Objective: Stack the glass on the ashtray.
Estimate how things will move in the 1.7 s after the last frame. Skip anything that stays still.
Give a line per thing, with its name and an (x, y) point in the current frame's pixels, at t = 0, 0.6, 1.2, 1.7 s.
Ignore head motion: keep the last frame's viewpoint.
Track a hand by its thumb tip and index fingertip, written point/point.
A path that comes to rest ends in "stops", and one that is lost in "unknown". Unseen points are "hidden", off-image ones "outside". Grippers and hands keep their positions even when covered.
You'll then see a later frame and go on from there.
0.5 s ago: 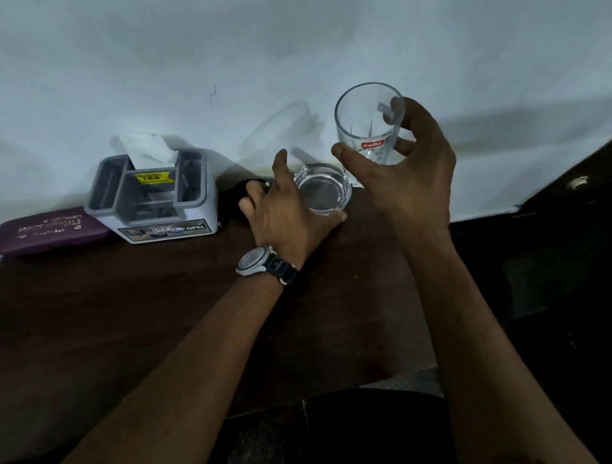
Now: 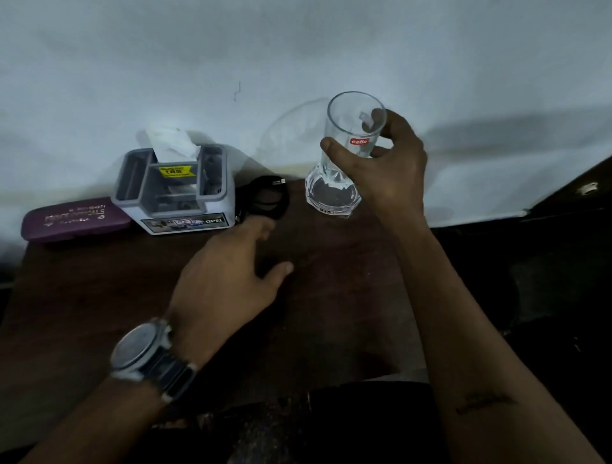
clear drinking glass with red label: (350, 137) (340, 161) (340, 165) (335, 158)
left hand: (292, 267)/(274, 224) (267, 269)/(239, 223) (261, 262)/(235, 219) (266, 262)/(240, 219)
right hand: (328, 137)/(368, 113) (318, 162)/(357, 132) (316, 219)/(352, 149) (328, 215)/(354, 142)

